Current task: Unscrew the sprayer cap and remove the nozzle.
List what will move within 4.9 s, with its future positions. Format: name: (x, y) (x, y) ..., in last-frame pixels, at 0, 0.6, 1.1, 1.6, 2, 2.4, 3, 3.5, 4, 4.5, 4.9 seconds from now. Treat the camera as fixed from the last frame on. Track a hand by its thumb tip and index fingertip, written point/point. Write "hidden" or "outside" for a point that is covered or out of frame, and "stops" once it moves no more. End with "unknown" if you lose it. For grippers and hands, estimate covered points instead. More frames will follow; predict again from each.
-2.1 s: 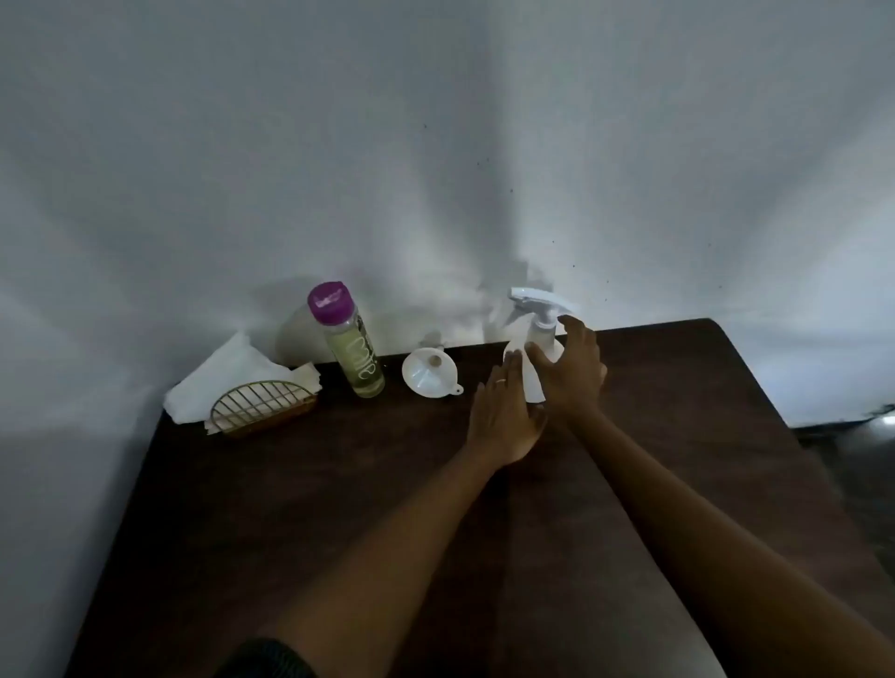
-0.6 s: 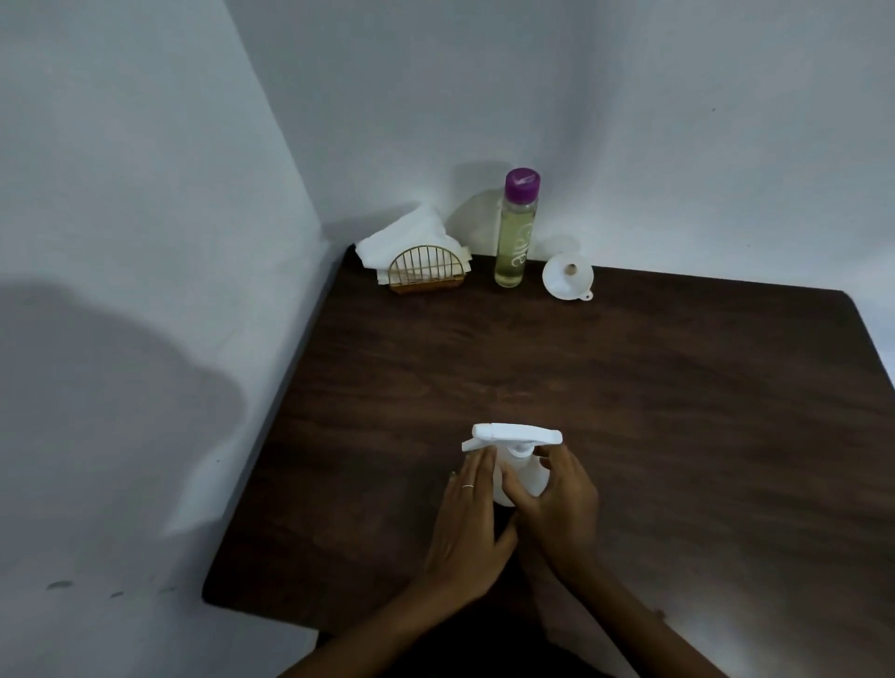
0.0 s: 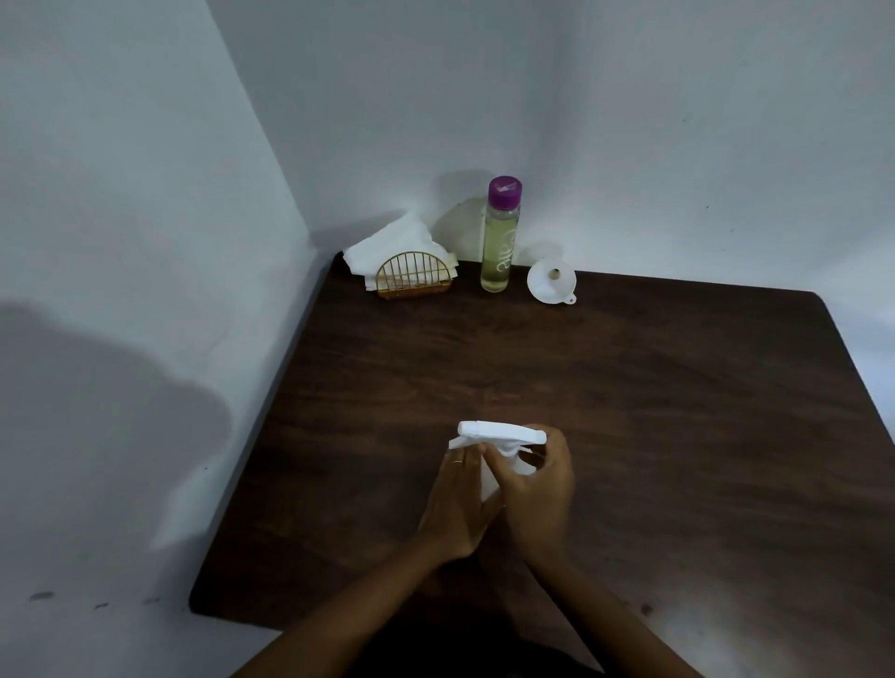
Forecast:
white trigger spray nozzle with tube: (503, 435) (502, 443) (503, 443) (504, 444) (502, 442) (505, 443) (507, 444) (504, 409) (547, 298) (692, 239) (671, 383)
left hand: (507, 486)/(475, 435) (509, 479)/(492, 424) (505, 482)/(486, 436) (513, 483)/(497, 423) (509, 486)/(493, 438) (517, 482)/(500, 427) (518, 482)/(501, 424) (528, 480)/(491, 417) (524, 479)/(497, 421) stops
right hand: (483, 450)/(515, 429) (491, 449)/(527, 386) (487, 450)/(529, 390) (491, 461)/(526, 381) (490, 476)/(512, 402) (493, 455)/(500, 428) (495, 456)/(512, 430) (503, 435)/(509, 401) (536, 358)/(557, 311) (666, 291)/(700, 261) (664, 415)/(668, 407)

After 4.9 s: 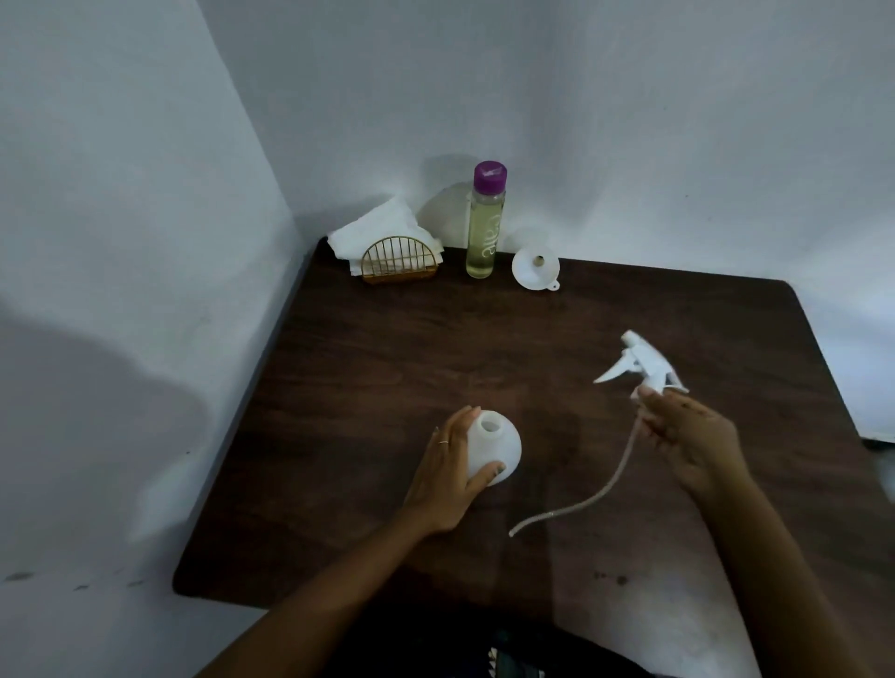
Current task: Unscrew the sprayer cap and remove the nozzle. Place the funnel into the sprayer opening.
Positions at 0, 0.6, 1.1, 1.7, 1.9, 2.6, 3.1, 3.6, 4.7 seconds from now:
white plastic spray bottle body: (491, 447) (491, 451) (486, 450) (486, 449) (486, 449) (486, 449) (486, 449) (489, 451) (484, 466)
white trigger spray nozzle with tube: (647, 363) (553, 422) stops
white plastic funnel: (536, 267) (536, 267) (536, 267) (536, 267) (536, 267) (535, 302) (532, 347) (542, 384) (499, 418)
left hand: (501, 460)/(476, 404) (502, 463)/(477, 406) (472, 453)/(456, 407) (506, 319)/(493, 309) (529, 285)/(503, 273) (529, 316)/(519, 290) (505, 350)/(516, 333) (510, 421)/(506, 393) (492, 445)/(474, 421)
right hand: (639, 392)/(644, 385) (553, 442)/(560, 440) (600, 435)/(592, 443) (572, 339)/(574, 336) (553, 309)/(574, 293) (538, 316)/(551, 287) (560, 347)/(565, 311) (573, 377)/(573, 338) (526, 403)/(531, 356)

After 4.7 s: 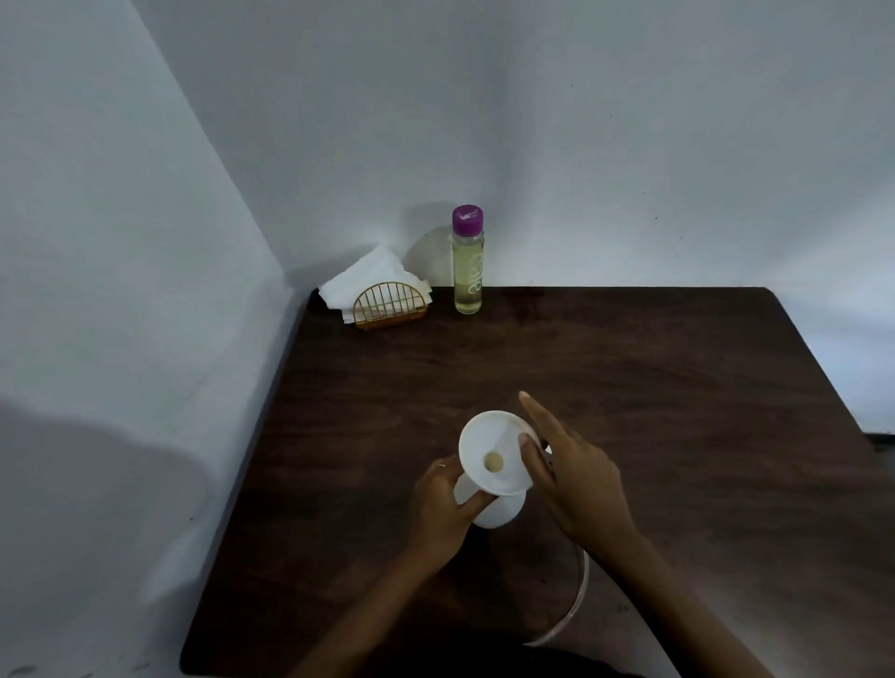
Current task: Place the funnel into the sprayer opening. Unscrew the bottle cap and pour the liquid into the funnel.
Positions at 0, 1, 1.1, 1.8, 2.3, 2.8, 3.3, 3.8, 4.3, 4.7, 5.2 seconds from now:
tall clear printed bottle: (468, 271) (468, 271) (468, 271) (477, 299) (489, 323) (501, 331) (504, 333) (501, 332) (500, 323) stops
purple bottle cap: (467, 219) (467, 219) (467, 219) (481, 246) (487, 231) (511, 239) (511, 242) (499, 234) (499, 233) (494, 227) (485, 228)
left hand: (496, 482)/(475, 458) (464, 331)/(441, 310) (477, 303)/(446, 281) (494, 317)/(467, 290) (528, 319)/(496, 293) (546, 325)/(515, 294) (547, 333)/(517, 293) (542, 327)/(510, 290) (539, 318)/(506, 278) (537, 317)/(504, 278) (531, 321)/(502, 284)
right hand: (523, 436)/(523, 388) (488, 303)/(501, 283) (466, 277)/(489, 246) (453, 278)/(483, 244) (441, 245)/(492, 228) (504, 281)/(467, 256) (494, 298)/(465, 248) (465, 290)/(456, 210) (442, 246)/(490, 191) (438, 238)/(493, 207) (441, 260)/(479, 226)

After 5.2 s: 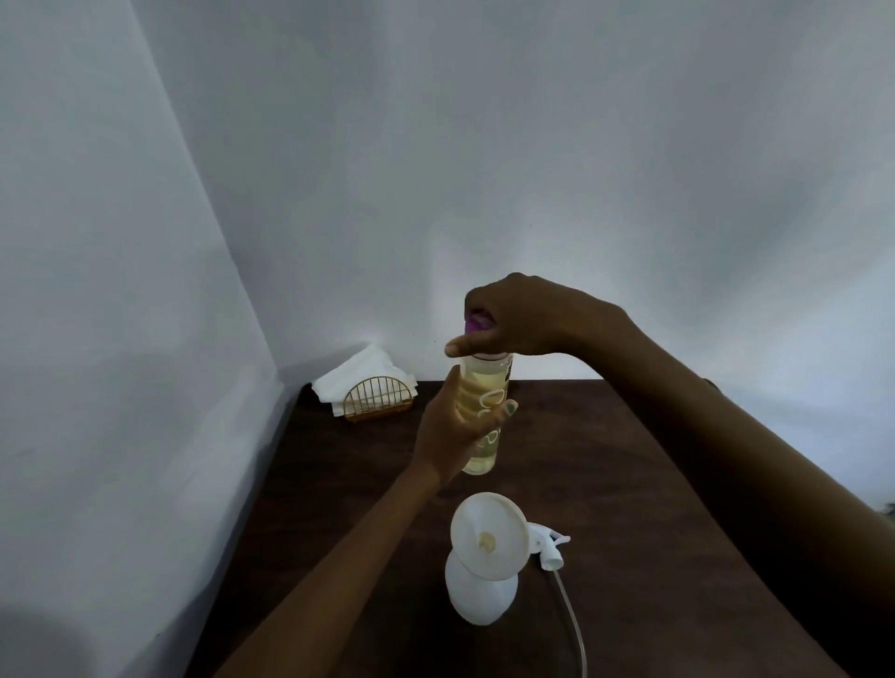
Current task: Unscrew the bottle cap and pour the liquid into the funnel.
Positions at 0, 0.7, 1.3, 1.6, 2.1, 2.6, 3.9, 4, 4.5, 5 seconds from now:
tall clear printed bottle: (482, 408) (477, 402) (482, 403) (481, 401) (497, 385) (512, 378) (544, 476) (541, 479) (539, 484) (548, 482)
purple bottle cap: (481, 327) (536, 303) (620, 598) (617, 607) stops
left hand: (514, 402)/(487, 372) (510, 409)/(482, 378) (514, 411)/(488, 384) (512, 409)/(490, 387) (536, 395)/(509, 359) (546, 381)/(519, 350) (445, 524)/(464, 538) (450, 519)/(467, 542) stops
right hand: (443, 351)/(470, 326) (522, 296)/(523, 281) (593, 608)/(623, 600) (585, 608)/(628, 575) (493, 447)/(512, 383) (483, 380)/(499, 356) (532, 513)/(537, 469) (532, 516)/(536, 472) (530, 510)/(528, 469) (538, 498)/(534, 463)

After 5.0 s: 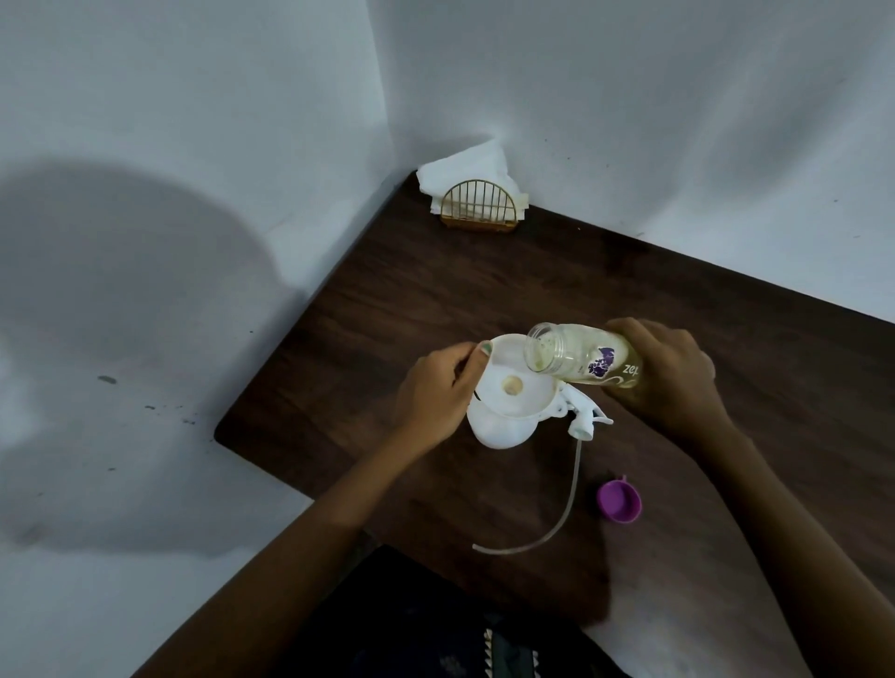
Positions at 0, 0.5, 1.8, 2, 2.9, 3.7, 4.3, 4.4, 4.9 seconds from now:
tall clear printed bottle: (608, 359) (618, 359) (624, 358) (626, 361) (629, 369) (626, 363) (624, 358) stops
right hand: (585, 369)/(605, 335) (586, 368)/(610, 333) (594, 371)/(613, 332) (599, 373)/(616, 333) (595, 378)/(620, 340) (595, 375)/(614, 334) (602, 371)/(613, 329) stops

